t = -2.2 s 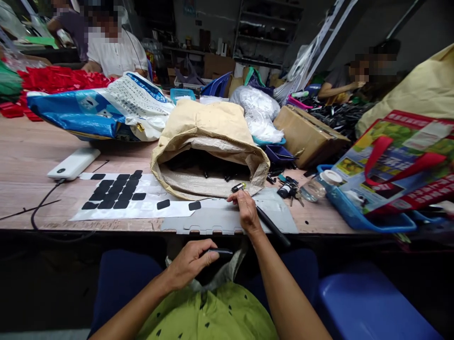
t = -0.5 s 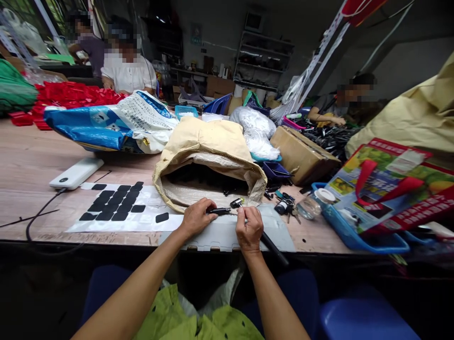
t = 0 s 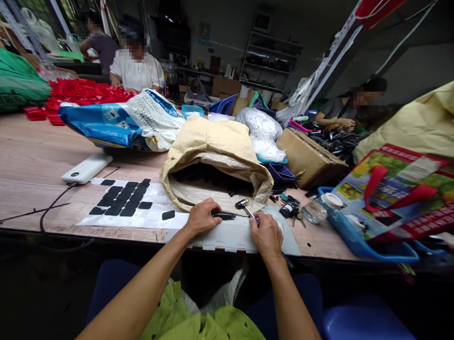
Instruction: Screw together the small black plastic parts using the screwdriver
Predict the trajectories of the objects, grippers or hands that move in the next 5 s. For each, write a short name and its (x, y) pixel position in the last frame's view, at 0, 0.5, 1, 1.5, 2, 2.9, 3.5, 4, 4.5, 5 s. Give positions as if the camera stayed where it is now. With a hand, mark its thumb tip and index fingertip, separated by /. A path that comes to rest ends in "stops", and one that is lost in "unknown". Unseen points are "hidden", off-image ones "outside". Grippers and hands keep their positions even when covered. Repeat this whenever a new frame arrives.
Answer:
small hammer with black handle: (256, 219) (248, 225) (240, 223) (252, 215) (263, 227) (266, 231) stops
left hand: (219, 218)/(221, 213) (220, 216)/(222, 212) (220, 215)/(222, 213) (218, 216)/(220, 212) (218, 212)/(221, 212) (223, 218)/(221, 217) (222, 214)/(221, 218) (208, 268)/(209, 266) (220, 212)/(217, 218) (211, 190)/(205, 197)
right hand: (254, 219)/(254, 217) (247, 225)/(244, 213) (241, 225)/(235, 209) (255, 220)/(250, 205) (245, 219)/(243, 205) (227, 221)/(226, 220) (237, 217)/(233, 209) (244, 215)/(238, 212) (241, 216)/(236, 215) (238, 216)/(235, 216)

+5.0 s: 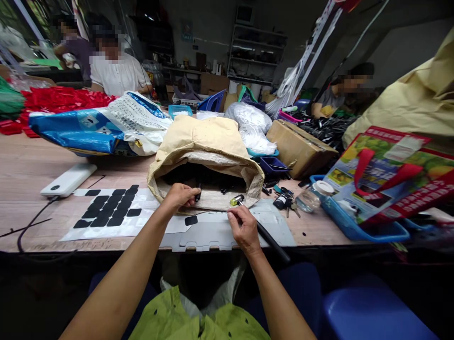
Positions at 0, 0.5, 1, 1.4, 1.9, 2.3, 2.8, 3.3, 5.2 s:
small hammer with black handle: (259, 227) (259, 227) (259, 227) (259, 227) (259, 227) (254, 221) (238, 227) (229, 231) (252, 220)
black plastic part: (198, 194) (220, 212) (220, 215) (221, 215) (214, 212) (214, 216) (214, 219) (212, 217) hidden
left hand: (201, 189)/(195, 197) (224, 206)/(217, 210) (222, 206)/(215, 213) (225, 208)/(216, 215) (219, 204)/(216, 210) (222, 220)/(218, 214) (213, 222)/(214, 217) (214, 222)/(213, 218) (216, 288)/(216, 282)
right hand: (230, 213)/(227, 213) (221, 217)/(222, 219) (217, 219)/(223, 223) (220, 218)/(224, 225) (229, 226)/(228, 219) (252, 219)/(255, 217) (237, 226)/(235, 215) (232, 234)/(224, 217) (251, 219)/(250, 210)

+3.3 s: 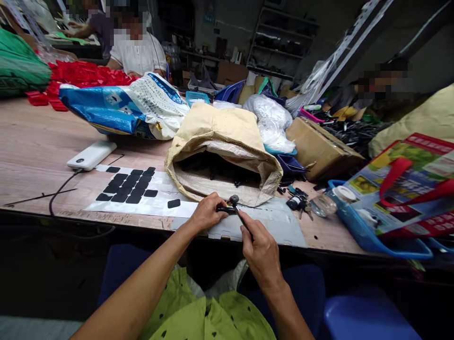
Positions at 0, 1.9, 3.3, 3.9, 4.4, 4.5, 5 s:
small hammer with black handle: (244, 224) (265, 217) (266, 218) (244, 222) (248, 223) (247, 223) (266, 217)
left hand: (226, 213)/(226, 209) (223, 276)/(222, 270) (227, 212)/(226, 206) (226, 210)/(225, 207) (226, 210)/(224, 207) (226, 210)/(224, 207) (226, 205)/(224, 207)
right hand: (245, 228)/(239, 210) (263, 216)/(263, 207) (261, 214)/(262, 207) (247, 222)/(240, 209) (250, 224)/(243, 210) (250, 224)/(243, 210) (266, 213)/(263, 204)

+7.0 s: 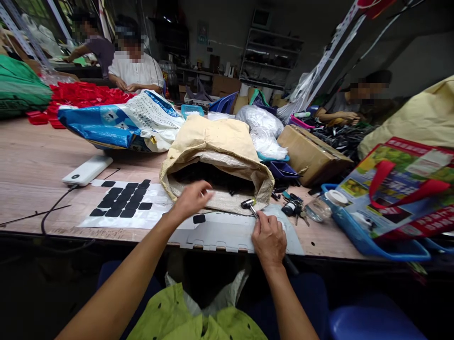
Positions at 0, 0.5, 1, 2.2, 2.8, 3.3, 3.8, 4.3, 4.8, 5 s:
small hammer with black handle: (260, 222) (261, 223) (260, 224) (244, 228) (260, 224) stops
black plastic part: hidden (197, 183) (225, 216) (224, 214) (227, 218) (226, 217) (239, 252) hidden hidden hidden
left hand: (212, 196)/(210, 194) (202, 187)/(200, 185) (227, 222)/(227, 215) (225, 218)/(226, 214) (224, 222)/(226, 216) (224, 223)/(227, 214) (234, 253)/(240, 253) (218, 284)/(220, 271) (226, 187)/(224, 182) (226, 191)/(224, 187)
right hand: (260, 221)/(259, 212) (260, 221)/(258, 212) (260, 221)/(258, 212) (246, 229)/(239, 216) (260, 219)/(257, 212) stops

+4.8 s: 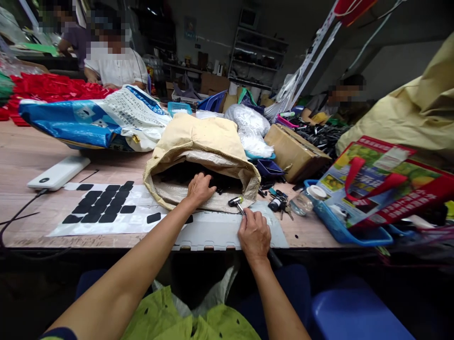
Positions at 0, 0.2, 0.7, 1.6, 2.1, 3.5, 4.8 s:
small hammer with black handle: (248, 220) (248, 220) (247, 220) (226, 228) (242, 218) (246, 219) (247, 219)
black plastic part: hidden (212, 186) (213, 215) (208, 214) (212, 214) (214, 212) hidden
left hand: (215, 186)/(212, 181) (215, 190)/(212, 186) (210, 220)/(211, 214) (210, 218)/(210, 215) (209, 218)/(210, 213) (209, 212)/(209, 213) unknown
right hand: (246, 218)/(246, 210) (247, 217)/(245, 210) (246, 217)/(245, 210) (229, 228)/(223, 217) (243, 218)/(239, 208) (246, 216)/(243, 207) (246, 216)/(244, 207)

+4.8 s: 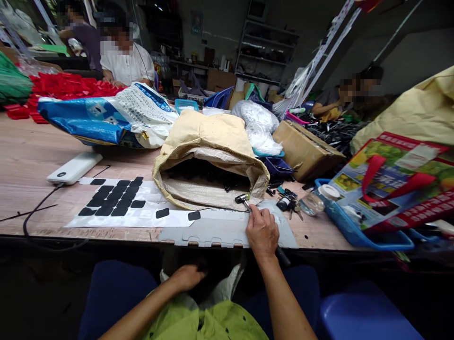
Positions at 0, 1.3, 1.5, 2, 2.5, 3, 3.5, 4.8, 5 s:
small hammer with black handle: (255, 217) (254, 216) (254, 216) (254, 217) (254, 214) (234, 226) (240, 226) (252, 221) (252, 221)
right hand: (254, 214)/(251, 205) (254, 214)/(252, 205) (254, 214)/(252, 205) (253, 213)/(252, 205) (255, 213)/(251, 204) (238, 227)/(231, 216) (244, 225)/(237, 215) (252, 219)/(250, 211) (252, 219)/(250, 211)

